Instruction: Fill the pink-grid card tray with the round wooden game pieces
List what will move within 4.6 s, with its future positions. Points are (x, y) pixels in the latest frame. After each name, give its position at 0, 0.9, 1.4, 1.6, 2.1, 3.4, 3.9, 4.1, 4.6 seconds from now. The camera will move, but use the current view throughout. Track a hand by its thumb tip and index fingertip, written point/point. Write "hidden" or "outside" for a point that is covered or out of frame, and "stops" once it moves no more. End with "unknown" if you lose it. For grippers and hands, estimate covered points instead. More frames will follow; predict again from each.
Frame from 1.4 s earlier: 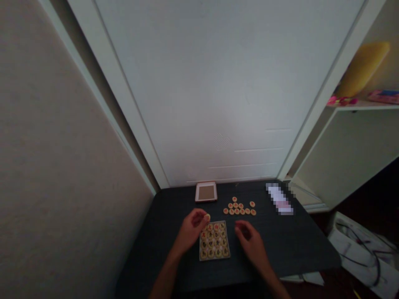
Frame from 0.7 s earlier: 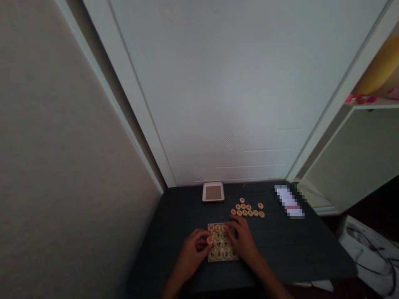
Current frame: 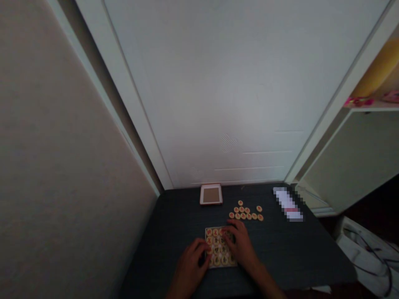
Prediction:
left hand: (208, 257)/(213, 253) (203, 224)/(208, 220) (241, 209)/(240, 205) (242, 213)/(243, 207) (233, 213)/(234, 209) (242, 210)/(243, 208) (238, 211)/(239, 210) (235, 218)/(236, 214) (236, 217)/(238, 215)
right hand: (226, 235)/(223, 231) (257, 227)/(251, 222) (270, 217)/(266, 214) (265, 218)/(265, 213) (261, 220)/(259, 216) (262, 219)/(261, 216) (263, 218)/(261, 214) (262, 219)/(260, 215) (260, 222)/(256, 216)

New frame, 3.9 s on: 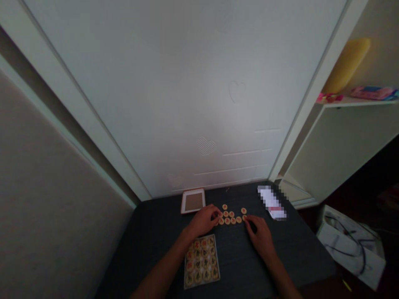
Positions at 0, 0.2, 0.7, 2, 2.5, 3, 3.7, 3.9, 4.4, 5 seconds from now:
round wooden game piece: (224, 207) (224, 207) (224, 207) (225, 205) (220, 209) (215, 213) stops
left hand: (220, 218)/(222, 217) (218, 226)/(220, 222) (219, 225)/(222, 222) (227, 206)/(226, 200) unknown
right hand: (247, 223)/(245, 218) (246, 223)/(245, 218) (244, 227)/(240, 220) (248, 223)/(244, 218) (249, 223)/(245, 218) (249, 223)/(245, 218) (246, 228)/(240, 220) (244, 230)/(236, 223) stops

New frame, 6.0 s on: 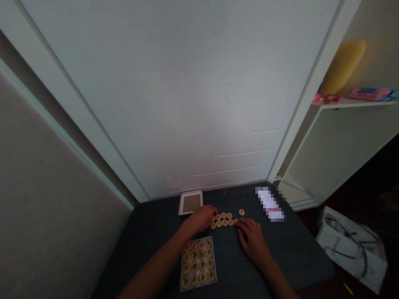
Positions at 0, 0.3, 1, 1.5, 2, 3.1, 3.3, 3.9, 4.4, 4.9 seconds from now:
round wooden game piece: (236, 221) (236, 221) (236, 221) (236, 221) (236, 221) (236, 221) (236, 221) (214, 245) (220, 250) (206, 244)
left hand: (213, 219)/(218, 217) (219, 217)/(223, 213) (225, 215)/(225, 210) (216, 217)/(222, 216) (206, 218)/(212, 215) (218, 215)/(222, 210) (222, 215)/(226, 213) (213, 245)/(216, 243) (187, 261)/(190, 253) (200, 249)/(202, 247)
right hand: (241, 231)/(235, 224) (241, 231)/(235, 224) (243, 229)/(237, 223) (244, 228)/(240, 221) (242, 228)/(238, 222) (239, 224)/(236, 223) (238, 226)/(235, 224) (215, 252)/(211, 243) (219, 251)/(219, 248) (208, 241)/(208, 242)

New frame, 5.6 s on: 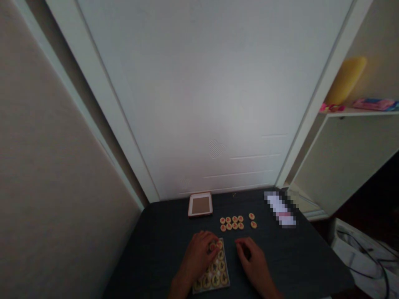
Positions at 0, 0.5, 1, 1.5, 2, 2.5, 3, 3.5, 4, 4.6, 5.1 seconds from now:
round wooden game piece: (229, 227) (229, 227) (229, 227) (229, 227) (229, 225) (218, 235) (203, 249) (206, 263) (199, 270) stops
left hand: (219, 247)/(220, 243) (225, 223)/(228, 221) (228, 226)/(229, 225) (220, 247)/(222, 241) (231, 231)/(235, 230) (238, 243)/(239, 246) (209, 248)/(208, 246) (206, 269)/(207, 263) (197, 273)/(197, 272) (197, 278)/(199, 279) (198, 268)/(197, 274)
right hand: (238, 244)/(235, 243) (249, 243)/(246, 243) (250, 243)/(246, 243) (249, 244)/(245, 244) (250, 243)/(246, 243) (250, 243)/(246, 244) (250, 244)/(247, 243) (210, 269)/(209, 267) (208, 274)/(205, 274) (205, 277)/(201, 280) (244, 248)/(244, 238)

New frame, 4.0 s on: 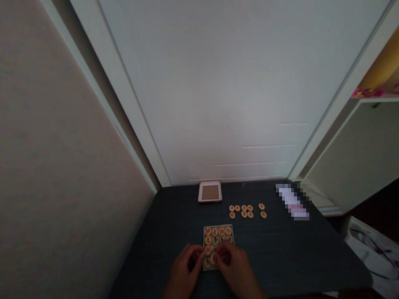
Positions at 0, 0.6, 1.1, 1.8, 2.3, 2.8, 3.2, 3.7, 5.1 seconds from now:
left hand: (207, 254)/(207, 253) (206, 258)/(208, 259) (208, 250)/(206, 254) (232, 211)/(233, 208) (234, 209)/(237, 206) (231, 212)/(235, 207) (239, 206)/(241, 205) (246, 213)/(247, 208) (248, 216)/(247, 209)
right hand: (217, 255)/(214, 255) (214, 258)/(210, 260) (255, 235)/(254, 227) (265, 216)/(263, 212) (265, 218)/(262, 214) (263, 219)/(261, 214) (258, 223)/(254, 216) (257, 223)/(252, 215) (259, 218)/(252, 213)

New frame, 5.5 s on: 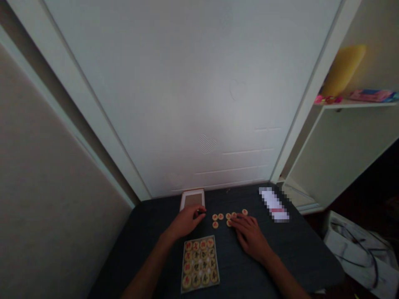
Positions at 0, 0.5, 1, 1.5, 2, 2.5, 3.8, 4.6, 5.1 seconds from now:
left hand: (205, 216)/(207, 213) (178, 242)/(180, 241) (181, 259)/(183, 255) (187, 265)/(187, 253) (190, 258)/(187, 247) (187, 274)/(191, 261) (217, 218)/(219, 218) (221, 217)/(222, 215) (222, 216)/(225, 213)
right hand: (240, 231)/(230, 224) (240, 230)/(231, 222) (240, 250)/(235, 242) (217, 260)/(213, 253) (213, 257)/(205, 247) (204, 267)/(196, 258) (245, 243)/(241, 236) (248, 234)/(244, 229) (249, 234)/(245, 231)

